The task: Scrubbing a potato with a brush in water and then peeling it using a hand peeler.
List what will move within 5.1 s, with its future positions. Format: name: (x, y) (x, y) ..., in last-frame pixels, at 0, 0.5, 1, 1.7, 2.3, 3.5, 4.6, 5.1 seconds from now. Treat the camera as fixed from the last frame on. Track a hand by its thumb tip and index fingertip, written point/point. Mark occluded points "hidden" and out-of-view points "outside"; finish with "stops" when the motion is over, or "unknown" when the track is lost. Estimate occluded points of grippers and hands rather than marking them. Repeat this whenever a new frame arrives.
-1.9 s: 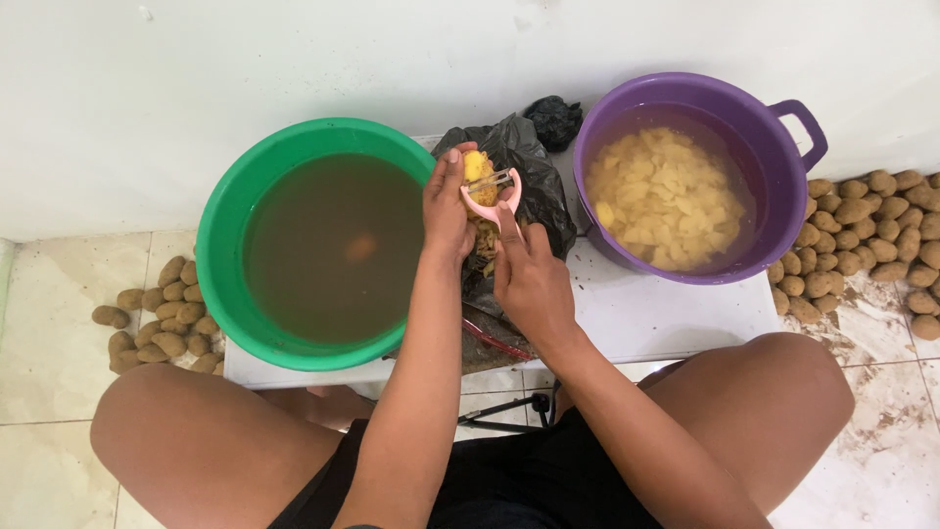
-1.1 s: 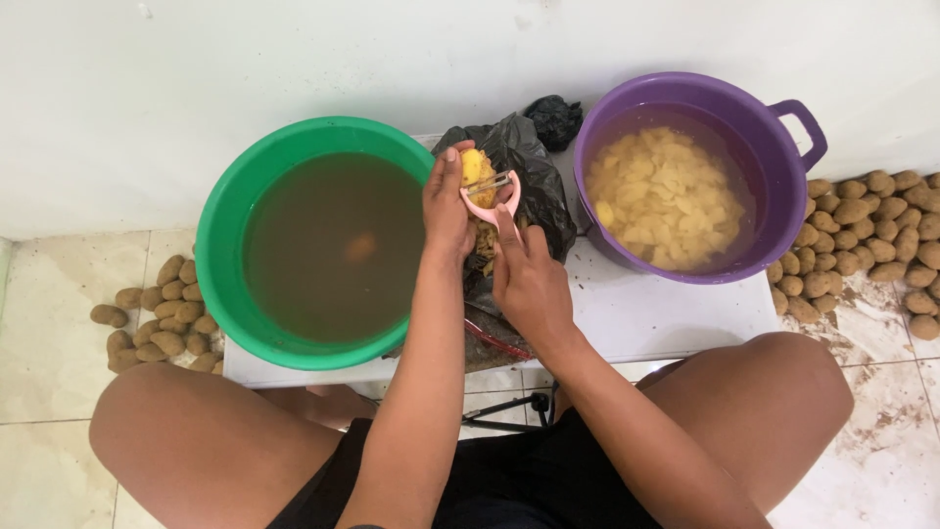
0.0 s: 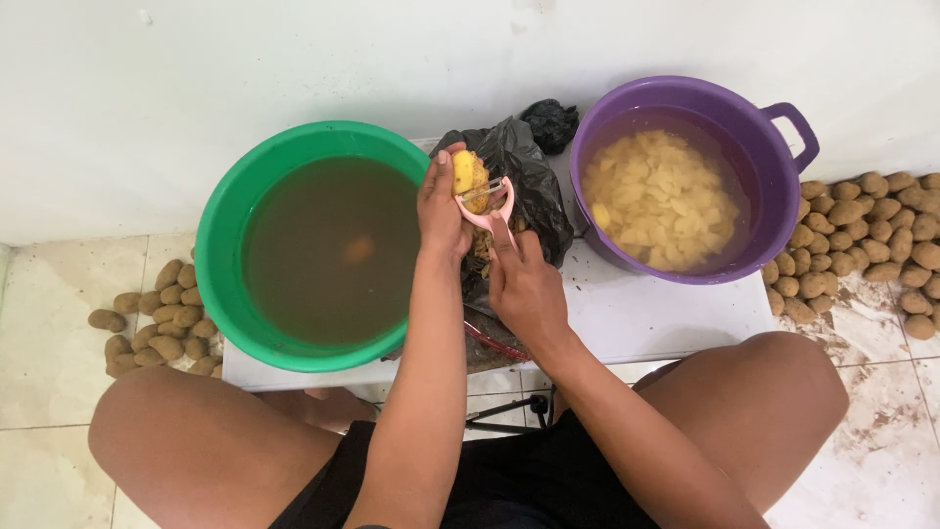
left hand: (441, 154)/(461, 146) (434, 153)/(454, 143) (439, 154)/(454, 144) (464, 149)/(475, 142) (452, 152)/(469, 146) (436, 152)/(454, 142) (453, 151)/(461, 156) (448, 149)/(459, 158)
right hand: (497, 255)/(496, 215) (500, 263)/(497, 226) (504, 251)/(500, 215) (512, 243)/(510, 203) (508, 244)/(503, 204) (499, 253)/(496, 213) (517, 250)/(513, 210) (512, 255)/(509, 218)

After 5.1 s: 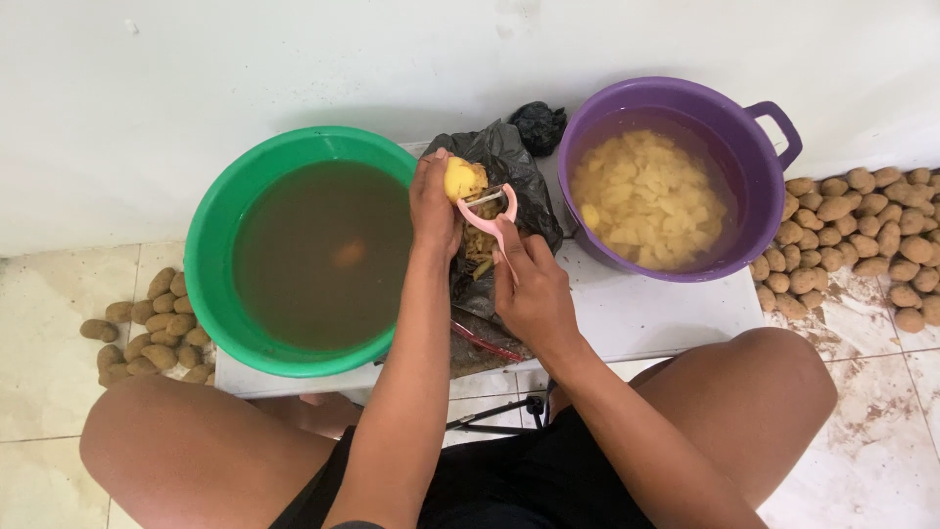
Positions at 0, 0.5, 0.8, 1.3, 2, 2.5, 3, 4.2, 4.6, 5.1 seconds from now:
partly peeled yellow potato: (464, 179) (464, 178) (465, 176) (456, 174) (460, 173) (468, 179) (483, 196) (479, 196) (480, 203) (482, 203)
pink hand peeler: (493, 226) (495, 224) (497, 224) (499, 227) (527, 211) (527, 201) (517, 191) (502, 203) (497, 207) (496, 209)
left hand: (439, 152)/(450, 161) (439, 150)/(450, 160) (439, 151)/(451, 160) (434, 148)/(444, 156) (436, 153)/(450, 141) (444, 165)/(455, 148) (479, 177)/(496, 151) (461, 160)/(489, 167) (463, 164)/(492, 182) (465, 164)/(489, 196)
right hand: (504, 256)/(501, 219) (506, 253)/(503, 215) (506, 252)/(504, 214) (513, 253)/(507, 216) (542, 234)/(537, 200) (531, 215)/(532, 179) (529, 216)/(529, 180) (510, 237)/(514, 197) (505, 238)/(507, 200) (504, 243)/(504, 203)

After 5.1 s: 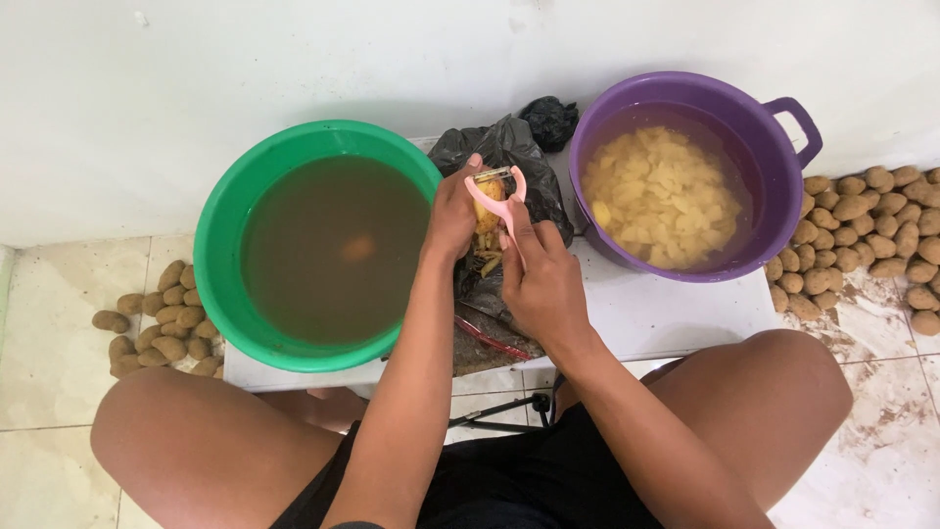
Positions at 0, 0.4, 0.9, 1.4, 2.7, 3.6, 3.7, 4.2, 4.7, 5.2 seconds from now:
partly peeled yellow potato: (489, 201) (487, 201) (487, 194) (488, 191) (486, 191) (485, 190) (485, 190) (484, 186) stops

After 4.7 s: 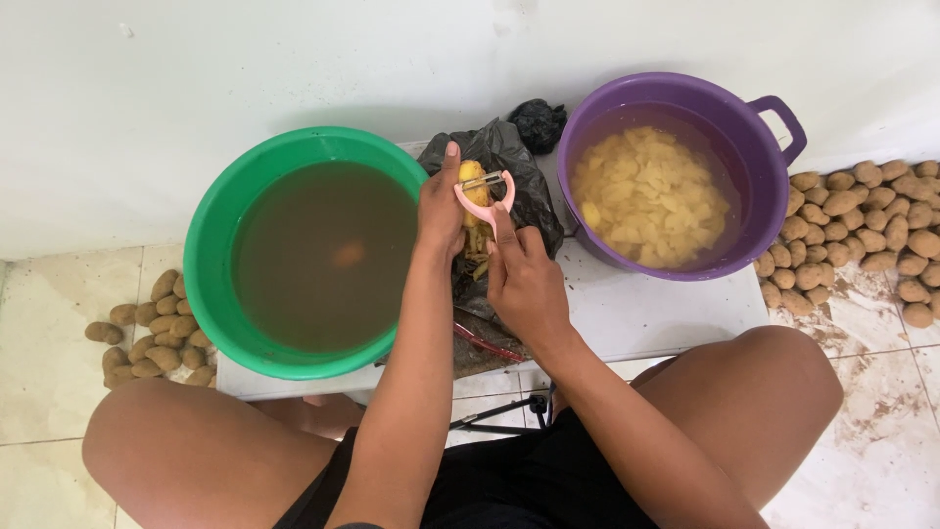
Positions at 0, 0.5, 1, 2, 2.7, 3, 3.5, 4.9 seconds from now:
partly peeled yellow potato: (473, 190) (469, 186) (463, 182) (467, 190) (465, 186) (463, 182) stops
left hand: (451, 153)/(481, 185) (449, 153)/(478, 185) (440, 144)/(474, 172) (448, 158)/(472, 156) (443, 159)/(473, 163) (439, 156)/(468, 162) (437, 153)/(465, 164) (440, 143)/(456, 161)

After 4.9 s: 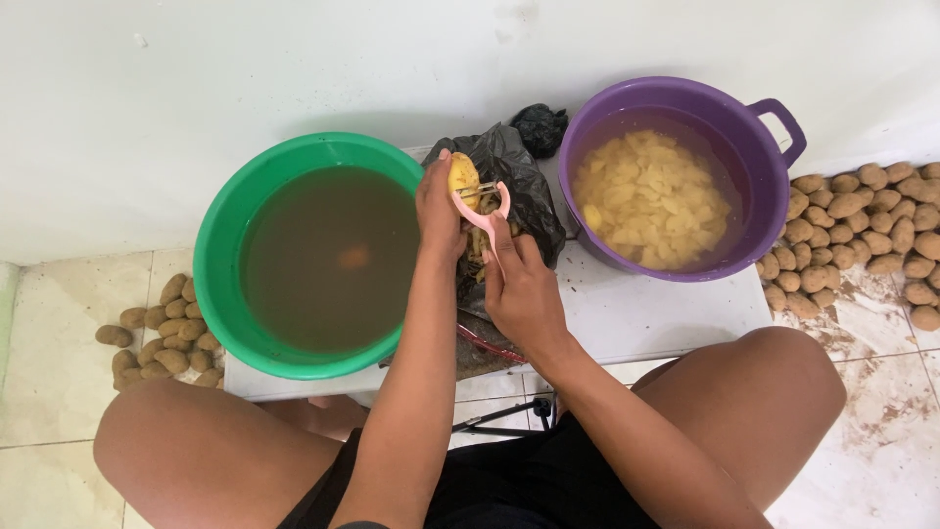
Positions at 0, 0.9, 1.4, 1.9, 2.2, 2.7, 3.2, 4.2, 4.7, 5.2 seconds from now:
pink hand peeler: (485, 222) (484, 222) (491, 221) (489, 225) (528, 218) (524, 200) (506, 204) (493, 213) (486, 220) (485, 223)
left hand: (443, 147)/(460, 165) (457, 153)/(471, 159) (448, 150)/(454, 162) (437, 144)/(446, 152) (467, 145)/(455, 143) (433, 145)/(460, 144) (449, 166)/(473, 154) (436, 170)/(460, 154) (429, 165)/(453, 150) (426, 165)/(451, 149)
right hand: (494, 256)/(495, 216) (493, 253)/(493, 213) (499, 251)/(501, 211) (498, 251)/(496, 216) (537, 238)/(536, 206) (535, 227)/(537, 188) (516, 231)/(516, 192) (502, 243)/(501, 203) (494, 251)/(494, 211) (493, 255)/(493, 215)

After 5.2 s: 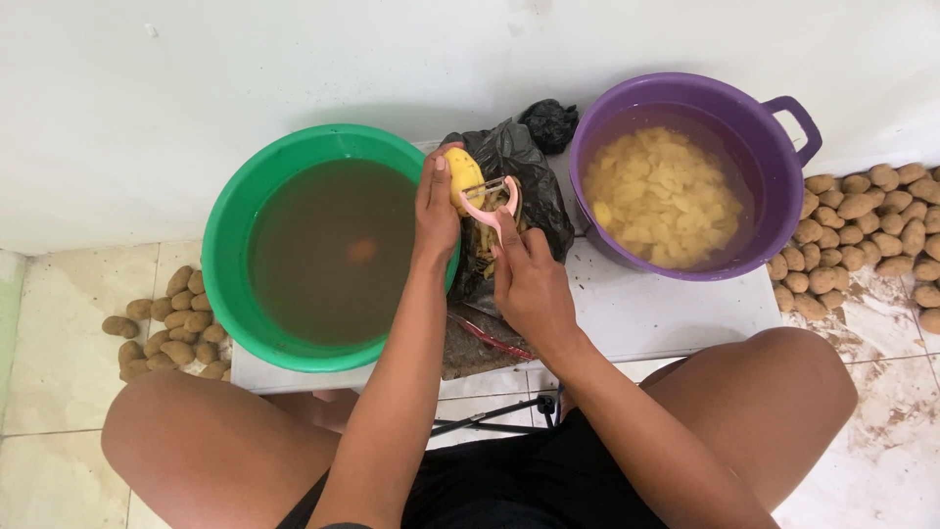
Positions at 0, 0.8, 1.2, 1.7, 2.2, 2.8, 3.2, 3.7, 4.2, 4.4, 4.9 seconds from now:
partly peeled yellow potato: (464, 179) (453, 174) (453, 177) (468, 183) (470, 181) (467, 181) (459, 180) (475, 181) (477, 182) (473, 190) (482, 195)
pink hand peeler: (493, 219) (507, 222) (534, 209) (498, 214) (496, 218) (495, 218) (517, 210) (538, 196) (514, 205) (506, 206) (513, 194)
left hand: (435, 159)/(460, 143) (430, 157)/(437, 142) (478, 169)/(453, 143) (432, 161)/(464, 145) (444, 162)/(462, 148) (439, 160)/(459, 147) (460, 168)/(449, 144) (484, 182)/(472, 147) (466, 172)/(485, 149) (458, 162)/(487, 156) (469, 162)/(498, 165)
right hand: (501, 251)/(501, 210) (518, 248)/(515, 210) (540, 236)/(541, 198) (505, 244)/(508, 204) (502, 247)/(504, 209) (502, 246)/(504, 209) (525, 237)/(526, 197) (543, 216)/(549, 181) (524, 229)/(526, 193) (516, 234)/(517, 197) (520, 221)/(523, 185)

